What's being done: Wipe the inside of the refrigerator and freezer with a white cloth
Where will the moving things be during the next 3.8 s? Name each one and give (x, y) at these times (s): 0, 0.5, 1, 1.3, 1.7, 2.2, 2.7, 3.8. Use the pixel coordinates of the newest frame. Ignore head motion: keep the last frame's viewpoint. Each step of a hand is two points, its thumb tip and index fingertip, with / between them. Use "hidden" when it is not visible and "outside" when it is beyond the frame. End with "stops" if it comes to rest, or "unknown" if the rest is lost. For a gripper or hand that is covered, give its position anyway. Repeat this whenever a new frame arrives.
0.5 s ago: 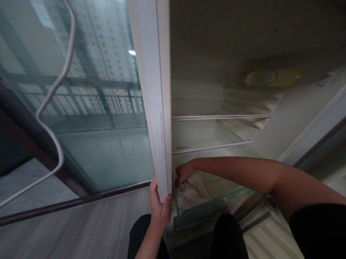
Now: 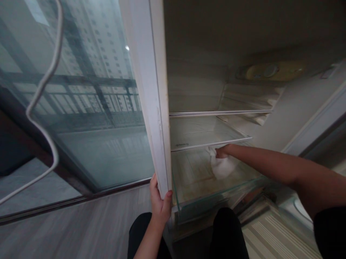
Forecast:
white cloth: (205, 186) (218, 186) (196, 200) (192, 185) (200, 190) (202, 189) (201, 187) (200, 185)
left hand: (169, 192)/(159, 174) (169, 192)/(160, 174) (168, 191)/(160, 176) (167, 190)/(159, 178) (167, 191)/(159, 179) (166, 191)/(158, 182) (165, 192)/(159, 180) (166, 192)/(158, 179)

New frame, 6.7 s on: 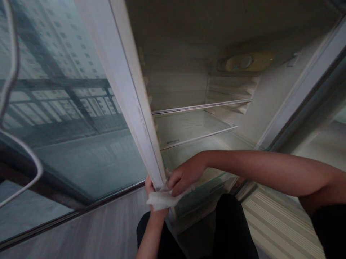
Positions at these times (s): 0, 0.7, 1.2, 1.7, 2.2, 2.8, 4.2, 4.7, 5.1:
white cloth: (164, 198) (158, 126) (181, 117) (205, 117) (176, 131) (158, 126) (214, 111) (238, 117) (245, 115)
left hand: (169, 187)/(155, 173) (164, 190)/(154, 174) (163, 190)/(151, 176) (163, 190)/(154, 176) (163, 190)/(153, 175) (163, 189)/(153, 176) (161, 190)/(151, 179) (165, 187)/(156, 176) (165, 187)/(155, 177)
right hand: (172, 197)/(182, 195) (164, 131)/(159, 124) (175, 118)/(178, 115) (202, 118)/(204, 116) (183, 136)/(179, 130) (156, 131)/(156, 132) (212, 111)/(210, 108) (241, 120)/(236, 116) (256, 115)/(253, 105)

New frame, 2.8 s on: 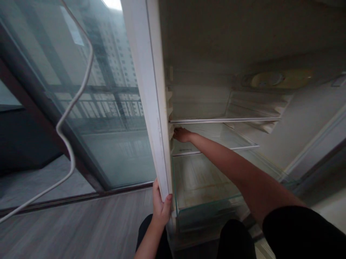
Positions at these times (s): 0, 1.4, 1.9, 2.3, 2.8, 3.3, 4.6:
white cloth: (175, 132) (234, 125) (262, 135) (270, 135) (256, 151) (188, 200) hidden
right hand: (173, 137)/(172, 137) (232, 125)/(230, 121) (264, 140)/(259, 134) (285, 137)/(282, 125) (264, 161)/(262, 160) (199, 215)/(197, 214) unknown

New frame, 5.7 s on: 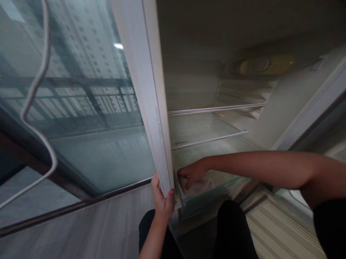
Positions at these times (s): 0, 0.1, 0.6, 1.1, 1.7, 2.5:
white cloth: (197, 186) (190, 193) (222, 182) (231, 193) (204, 161) (178, 160)
clear plastic crisper drawer: (211, 174) (211, 174) (211, 174) (216, 177) (205, 142) (207, 140)
right hand: (188, 193)/(179, 185) (199, 199)/(190, 194) (220, 178)/(221, 180) (220, 198)/(220, 195) (204, 162)/(203, 159) (178, 166)/(170, 163)

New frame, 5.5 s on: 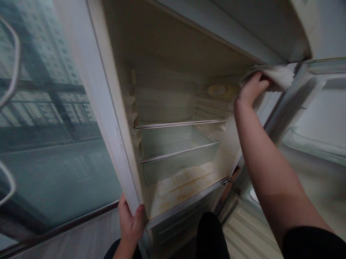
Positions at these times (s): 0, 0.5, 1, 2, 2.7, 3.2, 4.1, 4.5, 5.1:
white cloth: (275, 76) (244, 92) (221, 145) hidden (163, 193) (176, 184) (194, 174) (160, 199) (175, 200)
left hand: (140, 205)/(132, 190) (141, 205)/(134, 193) (142, 206)/(134, 192) (141, 208)/(135, 192) (140, 208)/(132, 194) (139, 209)/(131, 197) (138, 210)/(130, 200) (138, 210)/(131, 198) (138, 209)/(131, 196)
right hand: (259, 74)/(256, 72) (243, 106)/(241, 99) (228, 147)/(225, 138) unknown

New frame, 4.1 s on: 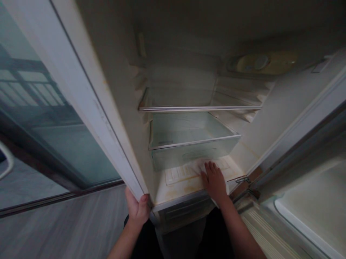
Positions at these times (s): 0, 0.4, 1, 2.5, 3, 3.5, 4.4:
white cloth: (205, 167) (167, 188) (182, 191) (192, 228) (208, 231) outside outside
left hand: (143, 196)/(138, 183) (143, 196)/(139, 182) (143, 195)/(138, 181) (191, 237)/(193, 230) (177, 258)/(183, 225) outside outside
right hand: (203, 173)/(205, 165) (159, 204)/(155, 191) (193, 204)/(185, 195) (201, 225)/(195, 221) (221, 209)/(200, 211) (211, 256)/outside outside

